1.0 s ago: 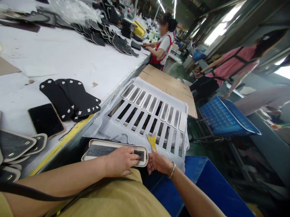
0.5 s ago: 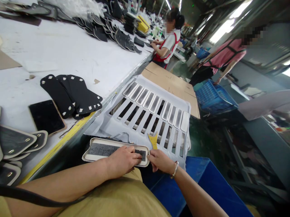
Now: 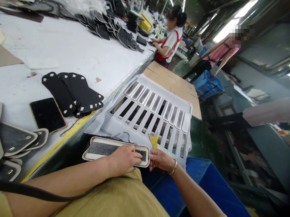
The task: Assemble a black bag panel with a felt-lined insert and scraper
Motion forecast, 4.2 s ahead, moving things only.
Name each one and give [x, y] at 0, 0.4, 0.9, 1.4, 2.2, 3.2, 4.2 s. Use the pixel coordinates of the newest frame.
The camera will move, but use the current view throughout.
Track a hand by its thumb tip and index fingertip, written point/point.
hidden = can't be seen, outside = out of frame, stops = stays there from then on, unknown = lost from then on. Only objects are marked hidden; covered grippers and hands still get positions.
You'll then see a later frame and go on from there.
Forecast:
black bag panel with grey felt-lined insert: [116, 151] [116, 152] [122, 156] [120, 156] [122, 153] [119, 157] [124, 158]
left hand: [134, 170]/[139, 164] [135, 170]/[140, 163] [125, 149]/[130, 141] [85, 146]/[86, 145] [92, 143]/[96, 134] [112, 149]/[118, 139] [135, 149]/[139, 151]
right hand: [149, 156]/[149, 159] [143, 155]/[149, 158] [146, 155]/[149, 159] [148, 160]/[150, 160] [143, 154]/[148, 161] [147, 154]/[146, 147] [147, 151]/[143, 152]

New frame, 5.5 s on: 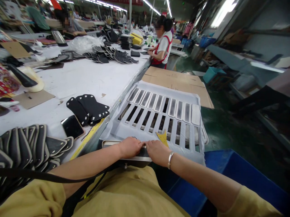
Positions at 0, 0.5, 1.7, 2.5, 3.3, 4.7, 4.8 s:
left hand: [140, 149]/[144, 144] [131, 145]/[138, 142] [130, 144]/[135, 144] [119, 141]/[124, 142] [122, 142]/[123, 143] [111, 140]/[117, 137] [112, 139]/[117, 138]
right hand: [149, 151]/[146, 146] [148, 138]/[144, 141] [135, 143]/[134, 143] [133, 142]/[133, 142] [128, 141]/[128, 142] [123, 141]/[124, 142] [124, 141]/[125, 142]

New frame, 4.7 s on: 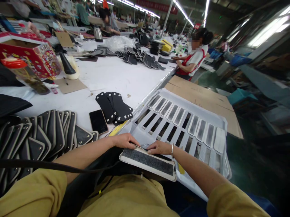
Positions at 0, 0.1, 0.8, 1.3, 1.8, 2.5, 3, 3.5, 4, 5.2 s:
left hand: [135, 148]/[140, 147] [136, 148]/[140, 147] [135, 150]/[141, 151] [134, 149]/[141, 150] [129, 146]/[135, 147] [129, 147]/[135, 149] [127, 147]/[132, 149] [136, 153]/[137, 150] [165, 180]/[165, 181] [165, 175]/[164, 178]
right hand: [148, 153]/[145, 153] [147, 153]/[145, 153] [146, 154]/[143, 152] [140, 152]/[143, 154] [140, 151]/[141, 152] [135, 149]/[138, 151] [133, 149]/[133, 149] [160, 159]/[153, 150] [175, 183]/[172, 182] [174, 180]/[173, 184]

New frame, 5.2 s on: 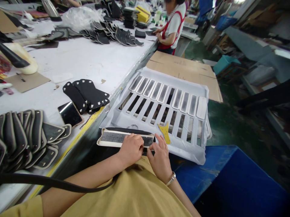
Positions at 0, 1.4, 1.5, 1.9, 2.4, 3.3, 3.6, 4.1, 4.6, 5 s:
black bag panel with grey felt-lined insert: [127, 139] [125, 140] [125, 140] [125, 139] [125, 138] [121, 139] [121, 139] [121, 138] stops
left hand: [142, 147]/[141, 149] [130, 146]/[128, 148] [129, 145]/[128, 148] [127, 145]/[126, 146] [118, 145]/[118, 146] [106, 144]/[107, 141] [104, 142]/[104, 144] [102, 142]/[102, 143] [95, 141]/[95, 143] [94, 139]/[93, 141]
right hand: [150, 149]/[150, 151] [143, 160]/[139, 149] [141, 159]/[137, 148] [136, 158]/[131, 147] [135, 157]/[131, 146] [123, 152]/[118, 142] [122, 152]/[117, 142] [113, 152]/[109, 141] [109, 150]/[104, 139] [103, 148]/[98, 136]

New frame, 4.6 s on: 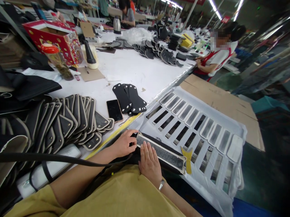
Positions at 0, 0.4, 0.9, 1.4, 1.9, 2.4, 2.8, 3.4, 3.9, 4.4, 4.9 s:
black bag panel with grey felt-lined insert: [157, 151] [157, 150] [161, 155] [156, 152] [161, 155] [160, 153] [160, 154] [160, 156] [159, 154] [158, 156] [162, 153]
yellow plastic scraper: [188, 159] [188, 159] [188, 159] [188, 159] [189, 159] [197, 171] [207, 186] [195, 178] [192, 175] stops
left hand: [135, 145]/[135, 147] [135, 143]/[134, 145] [137, 146]/[138, 133] [141, 145]/[139, 133] [167, 170]/[170, 148] [168, 171]/[174, 153] [178, 180]/[181, 154] [176, 180]/[191, 166] [178, 178]/[189, 167] [179, 177]/[185, 165] [196, 158]/[188, 169]
right hand: [141, 158]/[141, 146] [136, 154]/[136, 141] [162, 172]/[161, 159] [201, 174]/[199, 168] [188, 160]/[191, 160] unknown

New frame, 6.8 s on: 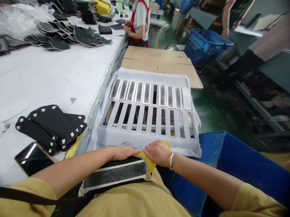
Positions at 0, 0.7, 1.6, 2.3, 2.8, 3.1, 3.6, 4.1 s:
yellow plastic scraper: [152, 159] [157, 171] [143, 157] [171, 185] [160, 171] [160, 174] [157, 176] [158, 174]
left hand: [142, 150]/[138, 160] [140, 163]/[146, 158] [141, 157]/[139, 160] [145, 176]/[142, 153] [143, 173]/[145, 150] [144, 175]/[147, 152] [142, 171]/[148, 154] [142, 190]/[147, 158]
right hand: [143, 149]/[148, 152] [148, 159]/[157, 165] [140, 141]/[137, 154] [169, 185]/[167, 180] [158, 175]/[162, 172] [158, 178]/[160, 176] [154, 178]/[158, 179] [154, 177]/[156, 178]

